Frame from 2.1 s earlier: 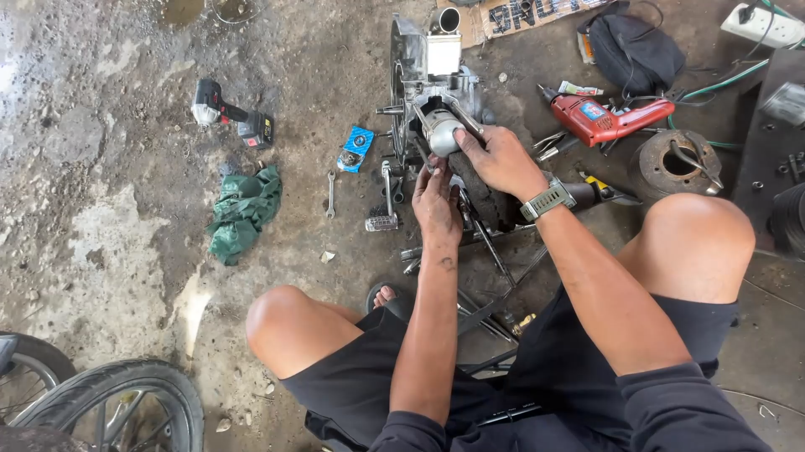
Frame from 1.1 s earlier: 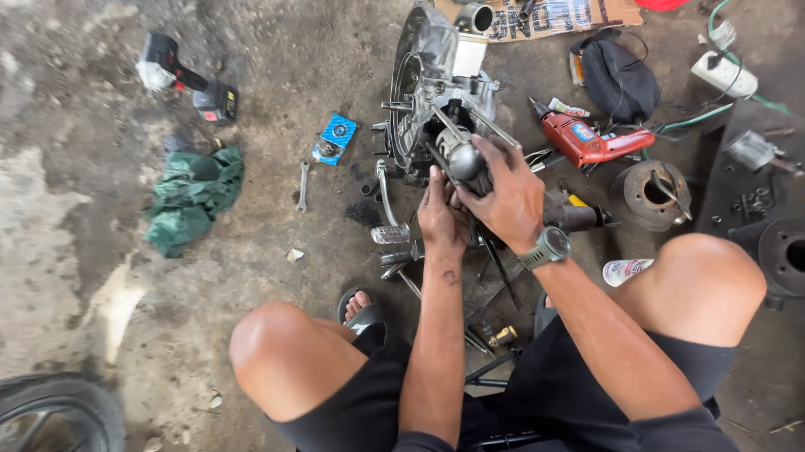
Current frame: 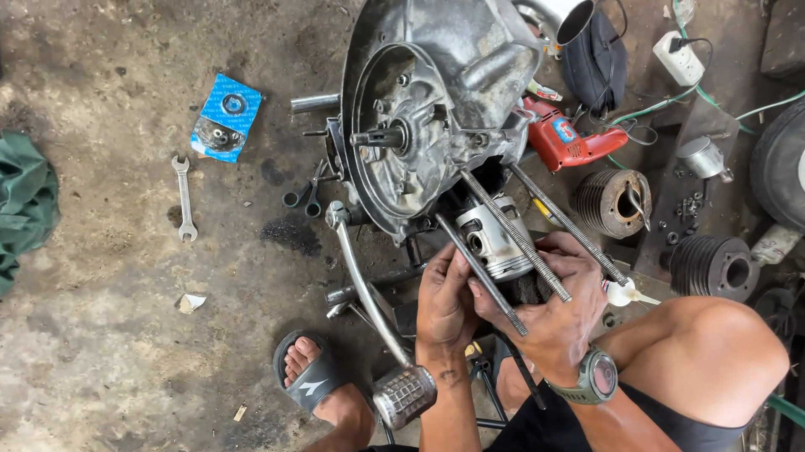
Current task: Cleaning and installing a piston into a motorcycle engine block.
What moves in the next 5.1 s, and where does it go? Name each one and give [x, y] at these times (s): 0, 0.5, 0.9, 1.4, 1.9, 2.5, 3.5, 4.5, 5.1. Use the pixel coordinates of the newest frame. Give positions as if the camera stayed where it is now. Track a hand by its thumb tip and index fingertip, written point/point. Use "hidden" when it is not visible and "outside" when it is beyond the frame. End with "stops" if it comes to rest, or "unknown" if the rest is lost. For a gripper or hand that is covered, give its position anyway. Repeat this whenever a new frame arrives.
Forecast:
dirty grey-brown rag: [531, 286] [538, 287] [525, 295] [529, 291] [548, 292] [555, 291] [637, 372] [659, 360] [615, 433]
silver piston: [497, 239] [497, 245] [491, 243] [507, 241] [511, 244] [515, 243] [509, 267] stops
left hand: [467, 254]/[484, 239] [457, 259]/[478, 251] [447, 263]/[463, 239] [464, 260]/[493, 227] [455, 263]/[481, 226] [453, 265]/[472, 223] [434, 311]/[443, 284] outside outside
right hand: [470, 286]/[545, 260] [497, 299]/[538, 253] [515, 301]/[544, 257] [527, 293]/[548, 249] [553, 286]/[566, 263] [559, 291]/[575, 268] [711, 344]/[719, 336] [709, 341]/[654, 386] [681, 394]/[619, 430]

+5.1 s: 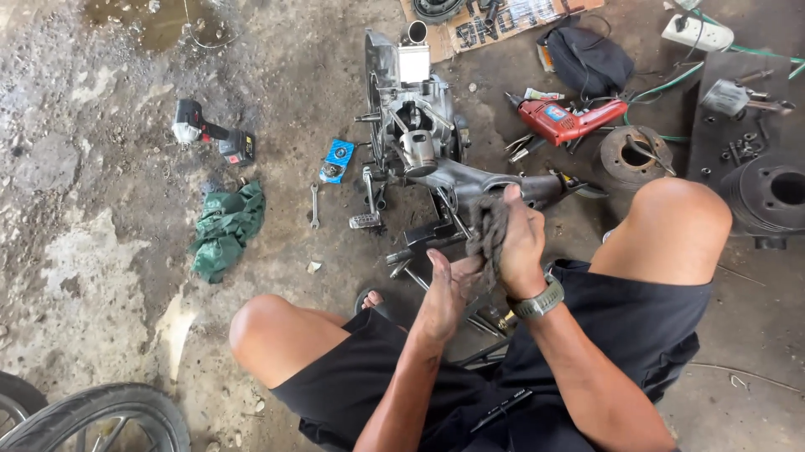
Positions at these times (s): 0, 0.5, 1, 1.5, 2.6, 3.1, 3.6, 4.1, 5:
dirty grey-brown rag: [491, 231] [442, 261] [473, 234] [447, 201] [660, 85] [648, 142] stops
left hand: [433, 241]/[509, 249] [402, 225]/[478, 222] [417, 246]/[506, 237] [461, 210]/[465, 193] [476, 199]/[542, 178] [403, 152]/[463, 141] [375, 151]/[451, 135] [250, 58]/outside [245, 127]/[409, 84]
right hand: [514, 186]/[493, 229] [442, 286]/[431, 237] [490, 209]/[479, 226] [469, 254]/[454, 219] [680, 82]/[688, 56] [636, 134]/[658, 105] [675, 75]/[679, 60] [453, 82]/[427, 134] [451, 135]/[427, 182]

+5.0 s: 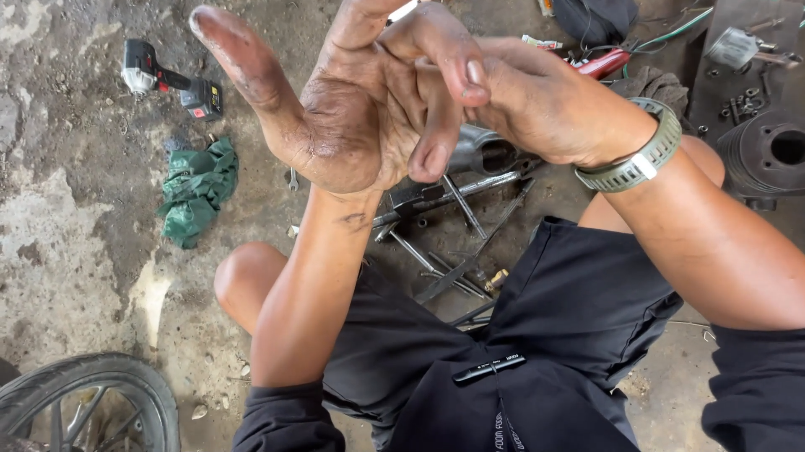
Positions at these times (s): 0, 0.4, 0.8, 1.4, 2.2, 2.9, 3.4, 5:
left hand: [193, 56]/outside [218, 66]/outside [226, 80]/[503, 44] [276, 38]/outside [360, 41]/[363, 34] [400, 51]/[390, 47] [407, 41]/[391, 37] [436, 60]/[426, 36]
right hand: [468, 67]/[428, 134] [495, 114]/[415, 123] [506, 142]/[508, 159] outside outside outside [609, 55]/[618, 65] unknown

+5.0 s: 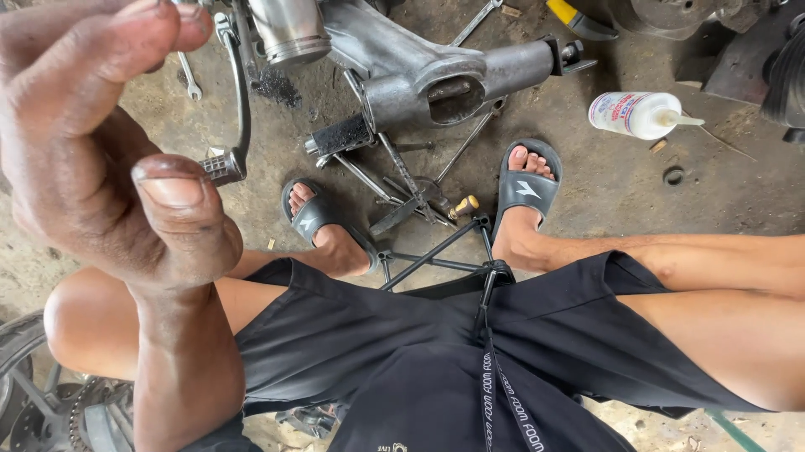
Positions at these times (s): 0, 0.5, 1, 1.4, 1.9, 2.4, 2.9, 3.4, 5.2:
left hand: [165, 169]/[162, 27] [264, 190]/[258, 72] [343, 177]/[339, 101] [404, 174]/[407, 113] [421, 167]/[432, 106] [424, 166]/[437, 114] [419, 161]/[431, 108] [436, 151]/[450, 111] unknown

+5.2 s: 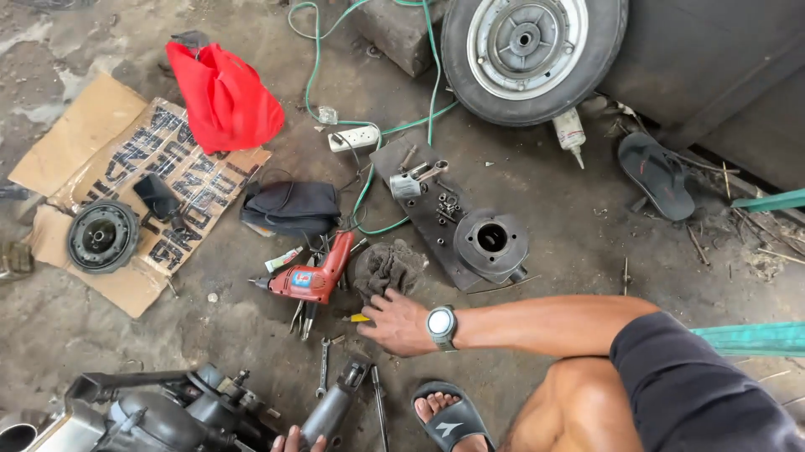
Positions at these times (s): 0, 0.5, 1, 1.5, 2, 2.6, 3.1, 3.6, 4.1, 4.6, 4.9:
dirty grey-brown rag: [386, 269] [386, 269] [386, 269] [386, 269] [474, 162] [398, 255] [390, 266] [399, 261] stops
right hand: [381, 336]/[365, 326] [372, 331]/[367, 325] [503, 142]/[514, 117] [401, 279]/[391, 251] [469, 161]/[480, 145] [389, 258]/[386, 240] [380, 283]/[377, 256] [385, 295]/[377, 262] [361, 317]/[349, 283] [341, 390]/[300, 353] outside

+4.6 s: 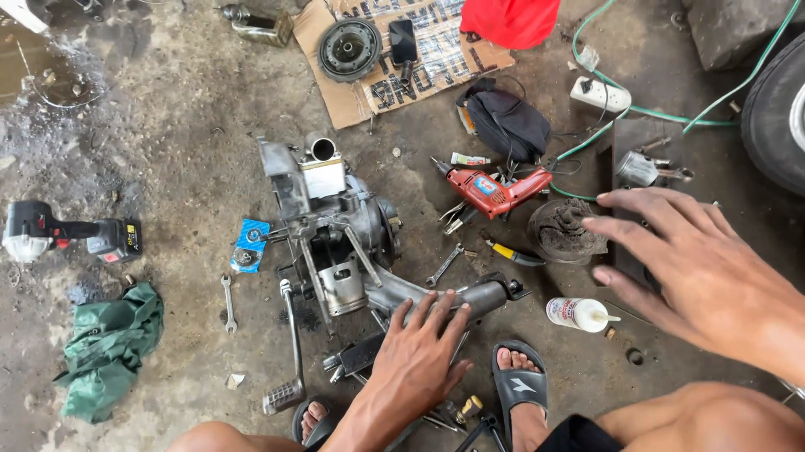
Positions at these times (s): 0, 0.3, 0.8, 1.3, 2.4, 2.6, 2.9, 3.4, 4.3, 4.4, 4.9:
left hand: [471, 366]/[466, 308] [478, 392]/[467, 342] outside/[432, 401] [264, 431]/[244, 417] [356, 394]/[345, 371] [400, 393]/[395, 361] [467, 365]/[476, 333] [475, 446]/[453, 396] outside/[755, 233] outside [789, 300]/[690, 278]
right hand: [600, 282]/[584, 231] [532, 340]/[511, 292] [464, 301]/[447, 276] [497, 252]/[483, 239] [500, 304]/[487, 287] [477, 347]/[464, 315] [484, 328]/[475, 306] [712, 349]/[682, 337] outside outside outside

